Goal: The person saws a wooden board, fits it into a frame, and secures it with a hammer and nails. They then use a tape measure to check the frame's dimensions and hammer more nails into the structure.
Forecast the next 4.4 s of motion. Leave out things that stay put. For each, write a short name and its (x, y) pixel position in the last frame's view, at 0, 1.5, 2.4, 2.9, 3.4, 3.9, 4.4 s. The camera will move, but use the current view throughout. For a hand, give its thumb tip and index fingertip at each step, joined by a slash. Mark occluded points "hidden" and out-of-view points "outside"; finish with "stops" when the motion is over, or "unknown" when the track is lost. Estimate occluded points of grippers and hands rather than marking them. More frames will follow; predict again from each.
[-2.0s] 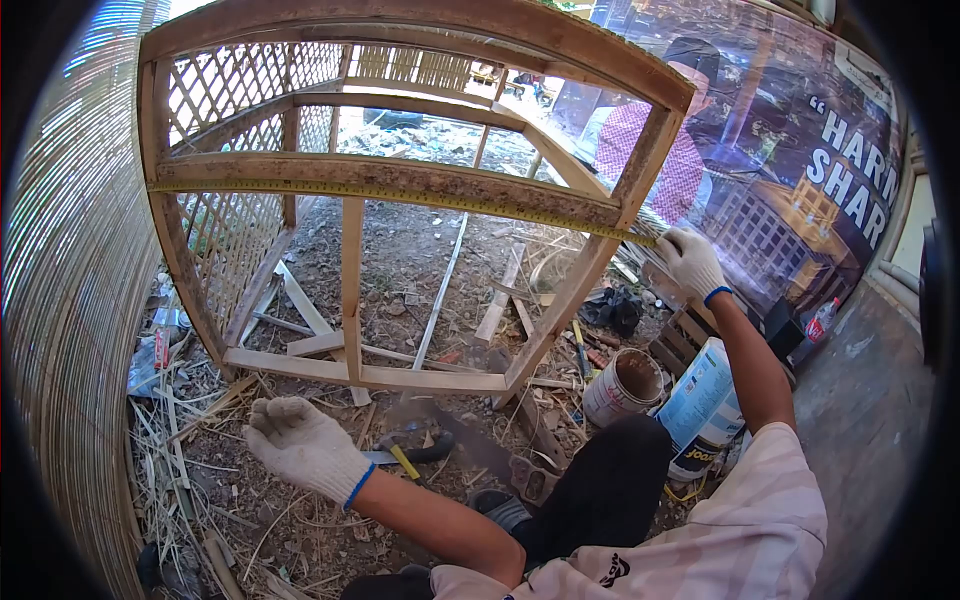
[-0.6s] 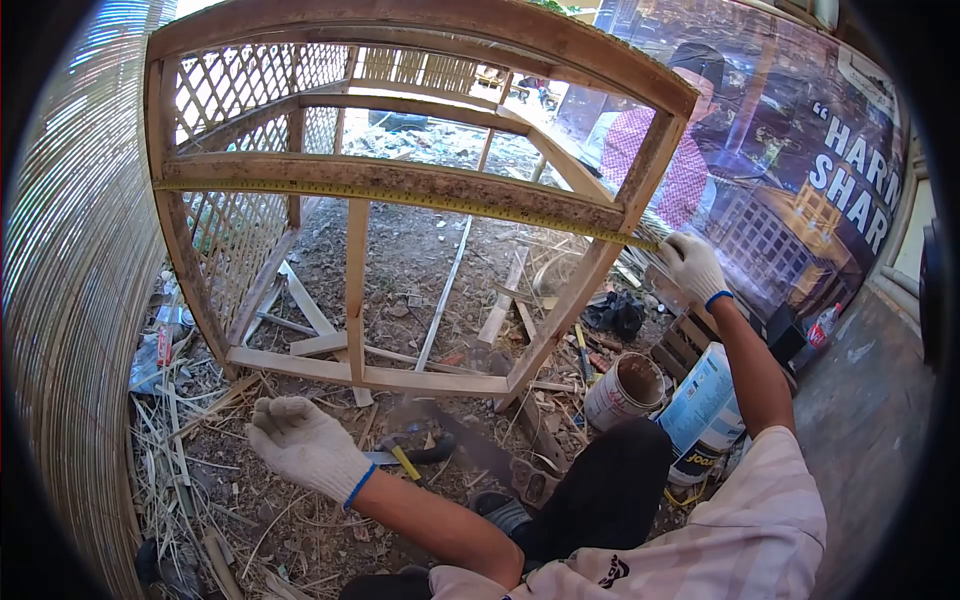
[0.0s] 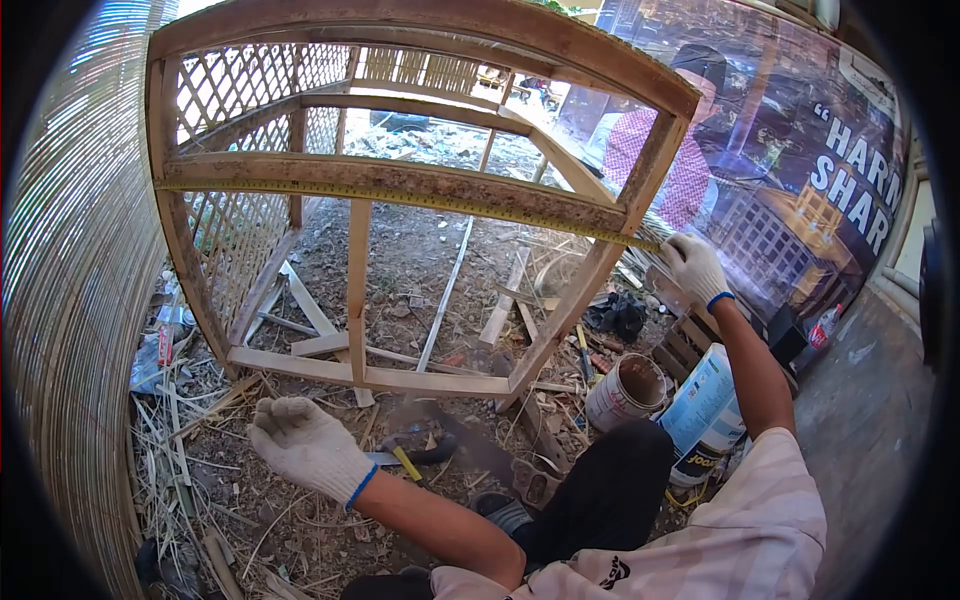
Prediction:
tape measure with yellow blade and orange-black case: (415, 198) (416, 198) (421, 203) (447, 210) (448, 211) (457, 206) (465, 207)
left hand: (249, 428)/(258, 413) (252, 426)/(259, 410) (252, 373)/(267, 357) (321, 191)/(311, 197) (330, 194)/(332, 202) (339, 195)/(340, 200) (344, 197)/(342, 197)
right hand: (667, 248)/(670, 250) (668, 247)/(669, 249) (671, 248)/(673, 249) (669, 254)/(672, 253) (664, 258)/(666, 258) (665, 259)/(667, 256) (669, 267)/(670, 265)

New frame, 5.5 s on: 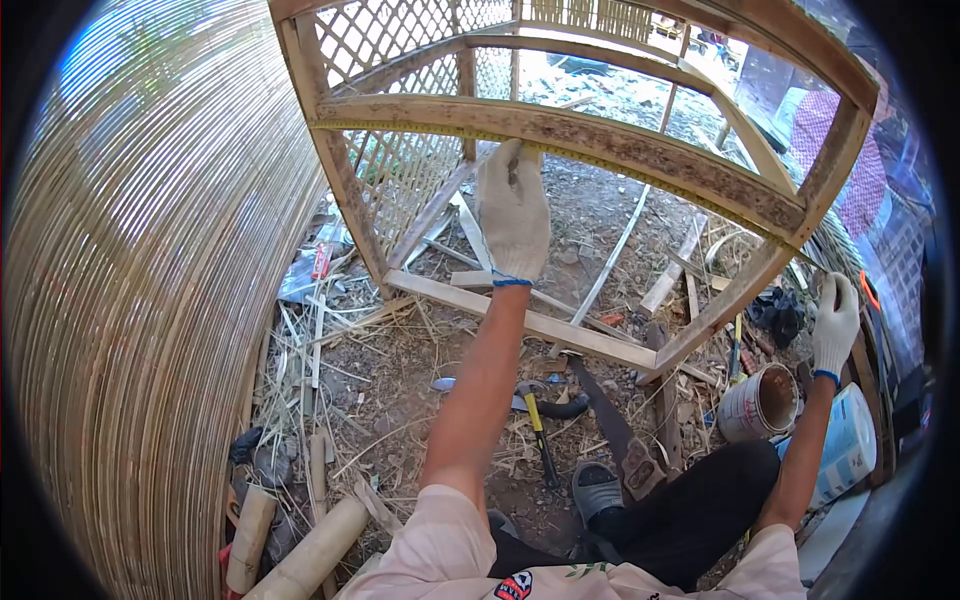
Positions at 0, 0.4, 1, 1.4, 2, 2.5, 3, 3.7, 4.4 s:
tape measure with yellow blade and orange-black case: (600, 162) (598, 161) (596, 160) (594, 160) (594, 160) (587, 159) (593, 161) (585, 352) hidden
left hand: (524, 162)/(514, 143) (519, 170)/(503, 152) (521, 171)/(510, 155) (525, 171)/(523, 155) (522, 170)/(516, 149) (513, 164)/(513, 137) (513, 168)/(517, 136) (504, 170)/(517, 141) (503, 167)/(520, 135)
right hand: (832, 278)/(833, 277) (833, 278)/(833, 278) (832, 278)/(833, 275) (832, 276)/(833, 275) (832, 277)/(833, 276) (832, 278)/(833, 276) (832, 278)/(833, 277) (708, 417)/(710, 420) (614, 458)/(620, 452)

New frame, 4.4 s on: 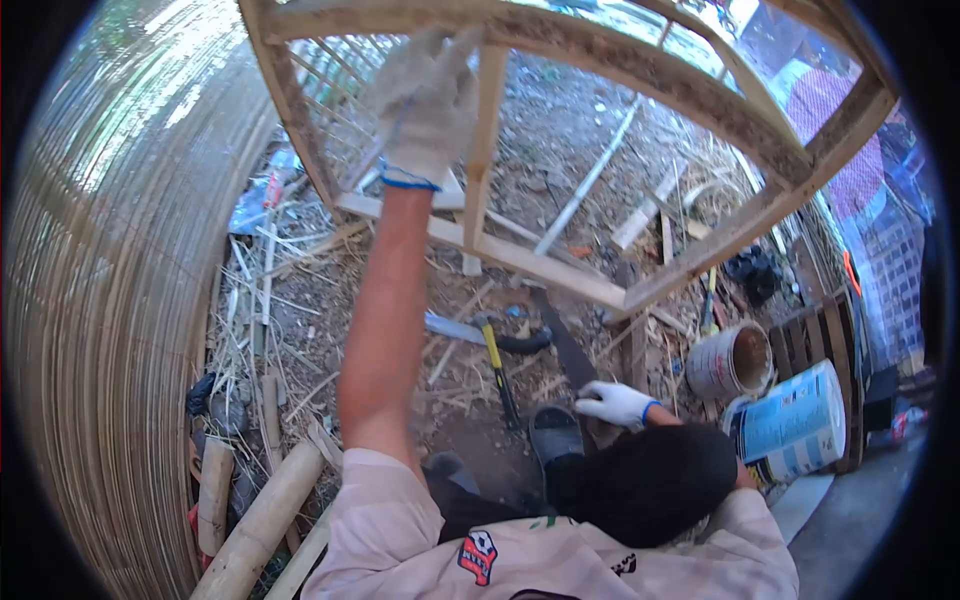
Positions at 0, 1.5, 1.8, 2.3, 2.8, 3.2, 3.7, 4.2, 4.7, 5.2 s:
claw hammer with yellow and black handle: (497, 364) (497, 364) (497, 364) (497, 364) (497, 364) (499, 351) (532, 261) (525, 152) (524, 152) (523, 169)
left hand: (460, 67)/(481, 30) (458, 66)/(485, 25) (469, 72)/(487, 29) (460, 78)/(475, 37) (459, 79)/(474, 34) (449, 75)/(474, 28) (453, 77)/(474, 29) (453, 76)/(473, 30) (452, 76)/(476, 29) (493, 118)/(470, 75)
right hand: (578, 405)/(583, 397) (548, 397)/(549, 388) (531, 415)/(531, 405) (554, 393)/(554, 386) (491, 391)/(513, 380) (501, 373)/(512, 373) (515, 287)/(523, 284) (513, 169)/(505, 173) (508, 171)/(507, 181) (547, 188)/(542, 144)

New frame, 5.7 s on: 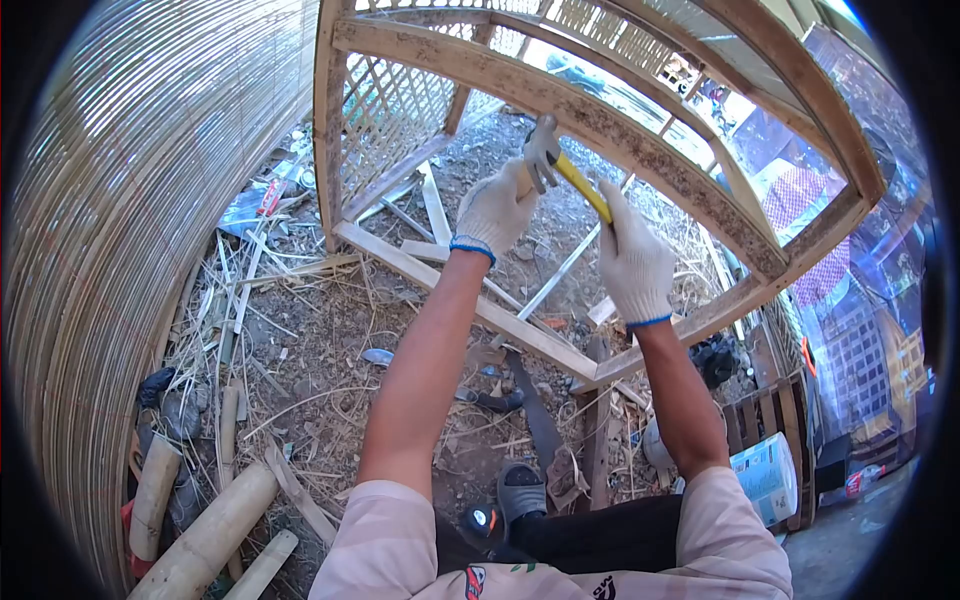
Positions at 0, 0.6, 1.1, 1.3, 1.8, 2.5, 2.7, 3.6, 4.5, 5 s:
tape measure with yellow blade and orange-black case: (482, 520) (482, 520) (482, 520) (482, 520) (482, 520) (470, 512) (476, 456) (493, 419) (489, 377) (461, 362)
claw hammer with yellow and black handle: (590, 195) (568, 352) (537, 449) stops
left hand: (536, 191)/(524, 166) (526, 203)/(499, 184) (395, 280)/(377, 289) (384, 271)/(368, 280) (388, 293)/(369, 296) (498, 420)/(490, 410) (475, 403)/(471, 401) (493, 411)/(482, 411) (390, 285)/(397, 288) (336, 265)/(345, 265)
right hand: (607, 224)/(605, 182) (574, 367)/(575, 352) (541, 465)/(542, 472) (547, 474)/(555, 471) (513, 486)/(512, 469) (476, 527)/(473, 499) (481, 448)/(458, 441) (491, 426)/(482, 401) (593, 462)/(589, 454) (622, 458)/(623, 460)

